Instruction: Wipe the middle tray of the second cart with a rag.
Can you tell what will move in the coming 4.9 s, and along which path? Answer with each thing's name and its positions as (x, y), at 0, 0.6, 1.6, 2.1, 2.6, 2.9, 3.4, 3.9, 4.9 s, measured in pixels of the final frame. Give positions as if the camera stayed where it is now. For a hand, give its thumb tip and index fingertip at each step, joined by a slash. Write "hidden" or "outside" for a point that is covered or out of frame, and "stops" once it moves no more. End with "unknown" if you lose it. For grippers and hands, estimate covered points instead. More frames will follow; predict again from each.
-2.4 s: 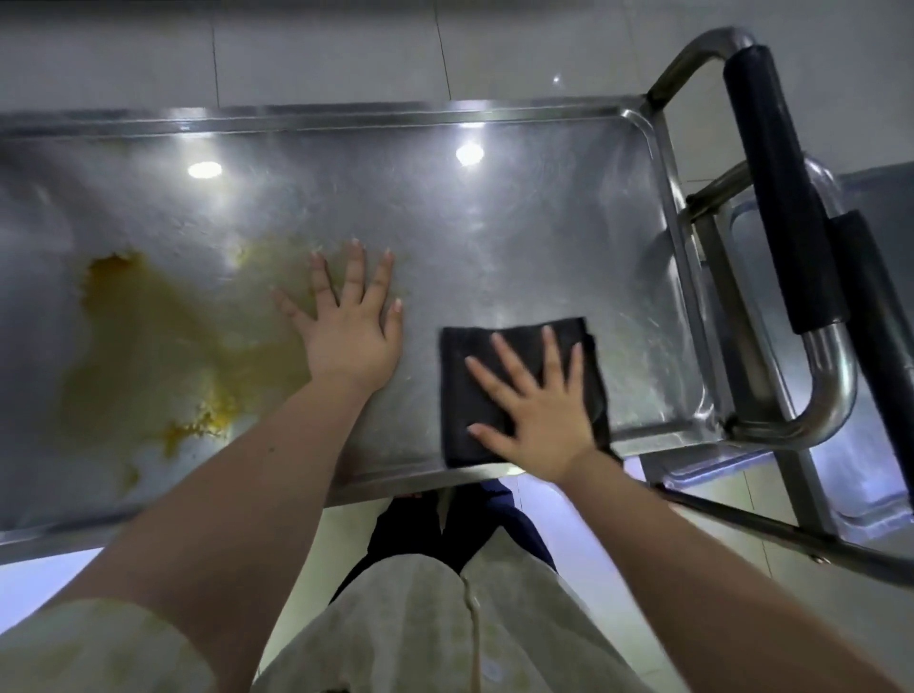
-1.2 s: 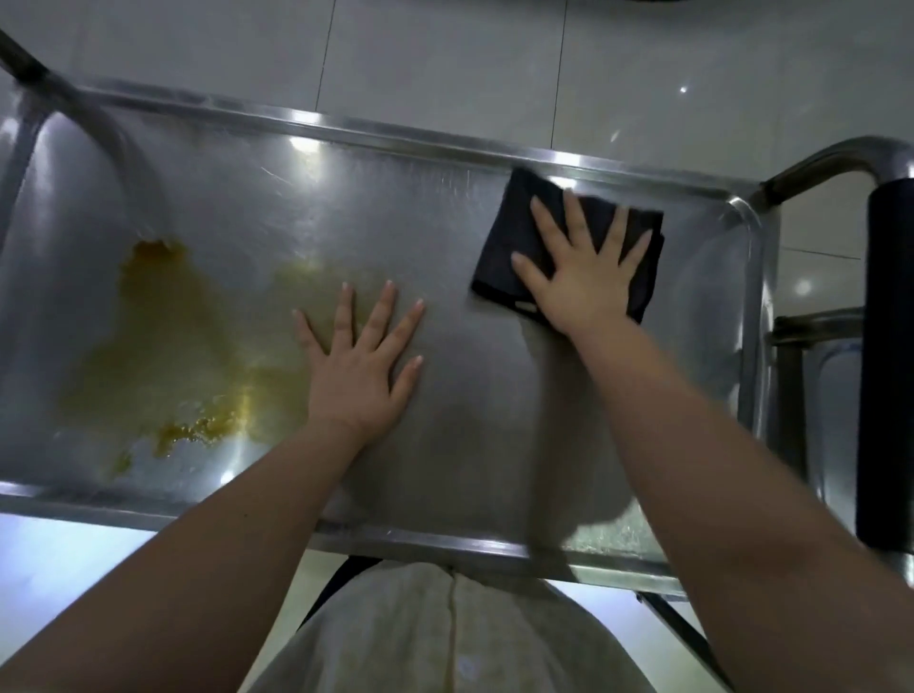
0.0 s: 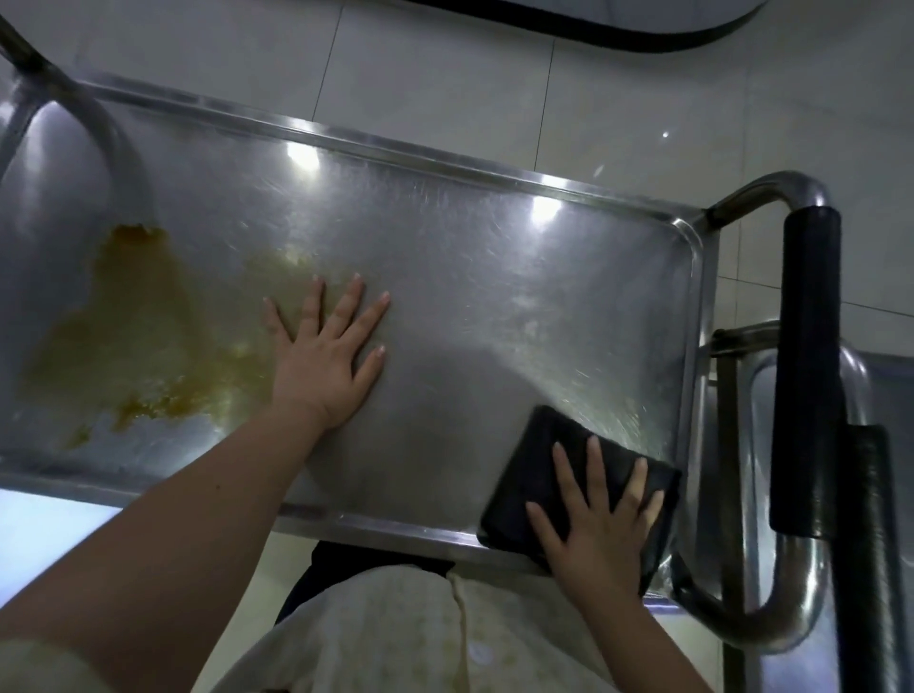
black folded rag: (580, 503) (624, 415) (433, 454) (264, 425) (196, 421) (353, 460) (192, 393) (369, 375) (234, 256)
left hand: (381, 344)/(380, 293) (381, 341)/(380, 288) (118, 311)/(140, 262) (127, 309)/(141, 261) (120, 308)/(135, 261) (127, 308)/(144, 260) (123, 300)/(140, 254) (143, 255)/(160, 215) (141, 249)/(157, 204)
right hand: (529, 502)/(550, 453) (578, 415)/(603, 368) (380, 455)/(415, 399) (210, 440)/(237, 374) (136, 451)/(156, 379) (304, 467)/(342, 405) (127, 417)/(145, 346) (311, 373)/(357, 320) (168, 268)/(200, 211)

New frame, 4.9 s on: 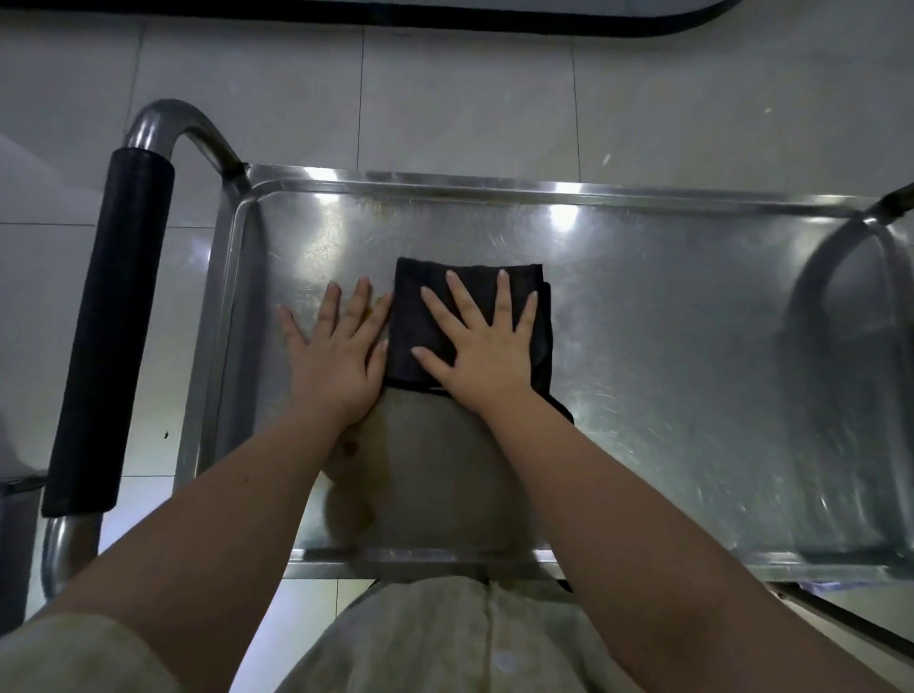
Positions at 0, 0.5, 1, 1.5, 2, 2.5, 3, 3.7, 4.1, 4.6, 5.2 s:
black folded rag: (470, 327) (483, 299) (501, 427) (529, 277) (550, 260) (678, 246) (521, 230) (545, 473) (483, 225) (547, 491) (492, 485)
left hand: (383, 336)/(381, 290) (387, 339)/(386, 295) (381, 344)/(373, 295) (390, 326)/(382, 275) (391, 325)/(387, 276) (393, 325)/(388, 276) (392, 323)/(384, 272) (391, 325)/(383, 274) (383, 318)/(370, 268) (383, 328)/(369, 277) (405, 342)/(384, 283)
right hand: (415, 350)/(428, 290) (437, 318)/(447, 260) (453, 463)/(458, 396) (480, 299)/(499, 245) (503, 276)/(521, 221) (622, 246)/(660, 209) (477, 251)/(485, 195) (491, 502)/(495, 434) (431, 236)/(451, 185) (500, 521)/(504, 454) (450, 517)/(455, 449)

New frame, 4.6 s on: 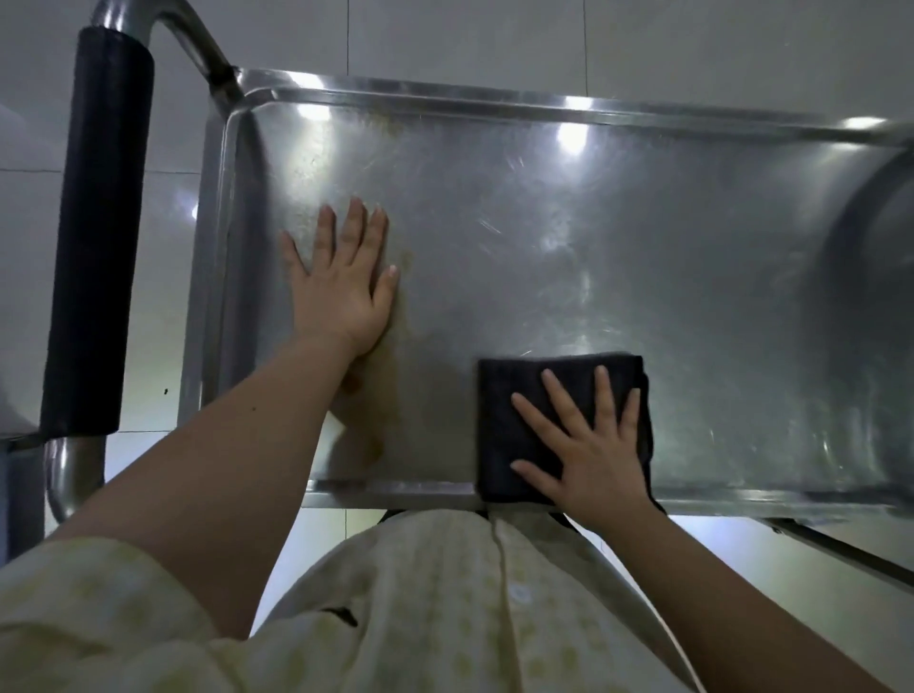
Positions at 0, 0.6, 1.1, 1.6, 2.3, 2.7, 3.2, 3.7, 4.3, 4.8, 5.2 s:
black folded rag: (564, 430) (508, 425) (626, 438) (655, 152) (485, 302) (476, 292) (451, 381) (408, 165) (379, 337) (368, 137) (332, 345)
left hand: (390, 264)/(373, 209) (415, 279)/(390, 215) (486, 286)/(476, 231) (484, 282)/(476, 229) (416, 282)/(396, 227) (535, 308)/(493, 251) (510, 366)/(466, 309) (485, 148)/(444, 95) (446, 348)/(411, 284) (441, 155)/(408, 88) (403, 365)/(369, 293)
right hand: (516, 460)/(519, 395) (465, 457)/(469, 390) (577, 465)/(586, 401) (602, 165)/(627, 108) (437, 334)/(435, 267) (553, 241)/(557, 197) (542, 250)/(551, 202) (532, 251)/(549, 199) (499, 238)/(516, 188) (484, 232)/(493, 184) (472, 247)/(488, 194)

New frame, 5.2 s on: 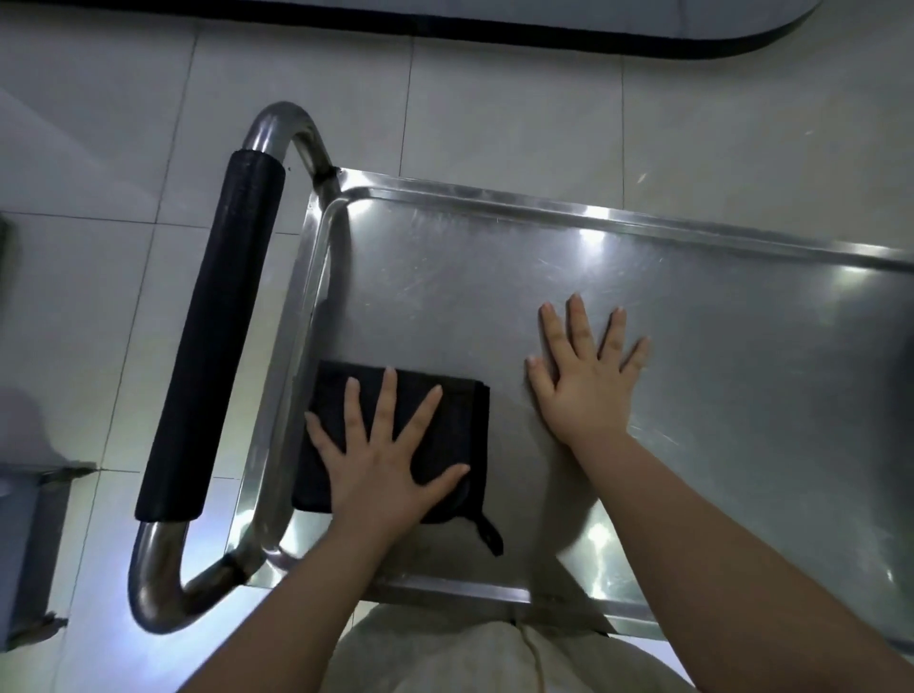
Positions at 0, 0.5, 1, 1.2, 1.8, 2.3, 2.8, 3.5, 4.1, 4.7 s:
black folded rag: (393, 443) (403, 298) (394, 395) (426, 263) (363, 484) (383, 527) (414, 544) (536, 545) (588, 547) (478, 534)
left hand: (461, 469)/(432, 392) (468, 324)/(443, 254) (459, 416)/(434, 344) (491, 283)/(464, 218) (428, 510)/(399, 428) (459, 535)/(408, 457) (482, 554)/(435, 476) (604, 569)/(562, 485) (672, 572)/(617, 484) (555, 538)/(485, 457)
right hand: (536, 355)/(553, 304) (534, 354)/(555, 301) (528, 364)/(554, 308) (528, 362)/(555, 303) (538, 356)/(554, 304) (636, 482)/(633, 426) (630, 485)/(629, 428) (633, 479)/(630, 425) (655, 487)/(633, 424) (863, 525)/(861, 468)

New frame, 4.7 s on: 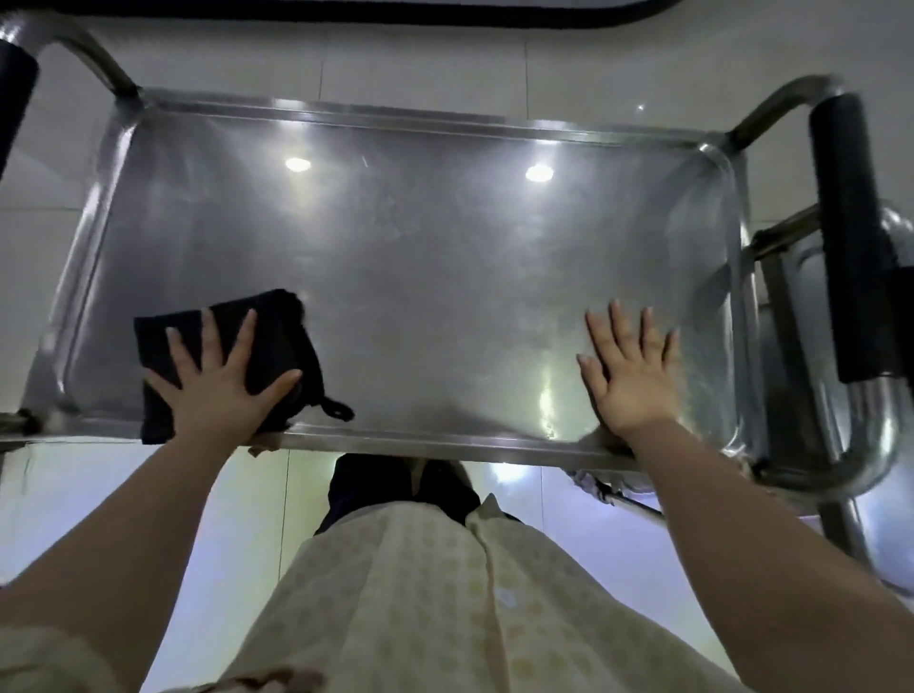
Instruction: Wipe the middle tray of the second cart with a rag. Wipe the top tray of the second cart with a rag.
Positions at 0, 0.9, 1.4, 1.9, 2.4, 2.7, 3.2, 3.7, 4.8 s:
black folded rag: (226, 367) (297, 349) (614, 381) (615, 381) (611, 329) (570, 217) (57, 686) outside (480, 402)
left hand: (300, 371)/(248, 312) (360, 364)/(320, 300) (675, 423)/(655, 346) (608, 335)/(613, 297) (589, 289)/(580, 273) (446, 167)/(473, 131) unknown
right hand: (586, 355)/(595, 313) (649, 365)/(674, 324) (709, 357)/(694, 329) (659, 358)/(673, 328) (665, 318)/(675, 303) (656, 185)/(663, 160) unknown

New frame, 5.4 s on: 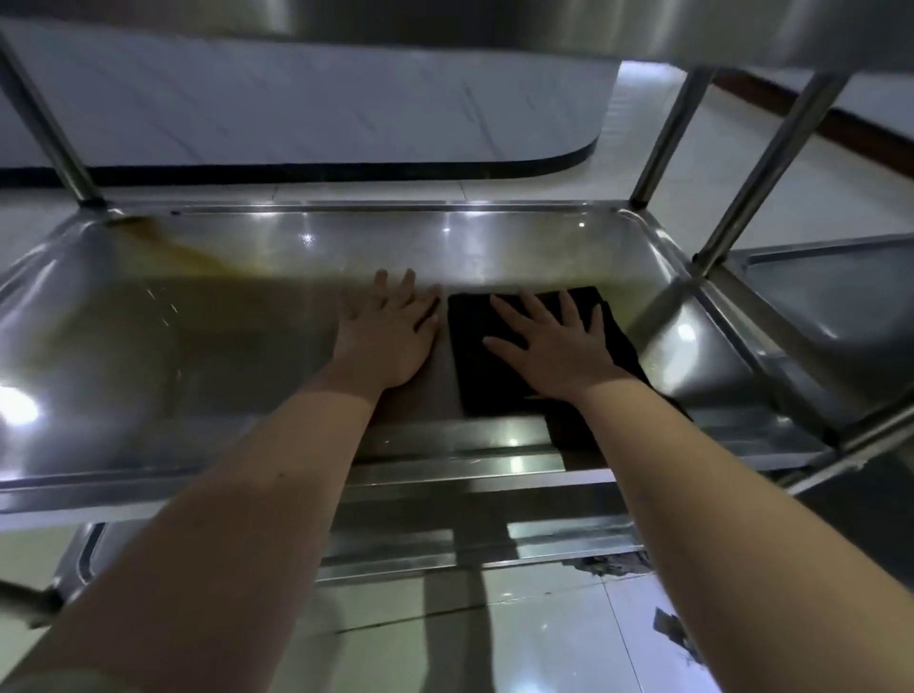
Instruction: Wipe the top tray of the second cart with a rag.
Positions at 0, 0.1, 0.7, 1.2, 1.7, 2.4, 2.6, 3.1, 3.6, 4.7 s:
black folded rag: (537, 351) (529, 336) (608, 353) (627, 387) (528, 377) (627, 360) (681, 352) (634, 322) (606, 393) (506, 290)
left hand: (433, 315)/(434, 278) (434, 313)/(435, 280) (435, 313)/(439, 280) (433, 314)/(436, 281) (429, 313)/(436, 281) (447, 327)/(438, 288) (460, 333)/(441, 287) (495, 325)/(473, 283) (480, 316)/(468, 279) (418, 318)/(422, 281)
right hand: (489, 338)/(495, 293) (483, 324)/(492, 282) (562, 335)/(572, 296) (580, 382)/(582, 331) (479, 372)/(482, 321) (585, 359)/(585, 311) (624, 346)/(633, 306) (589, 324)/(589, 287) (559, 416)/(545, 354) (462, 295)/(466, 259)

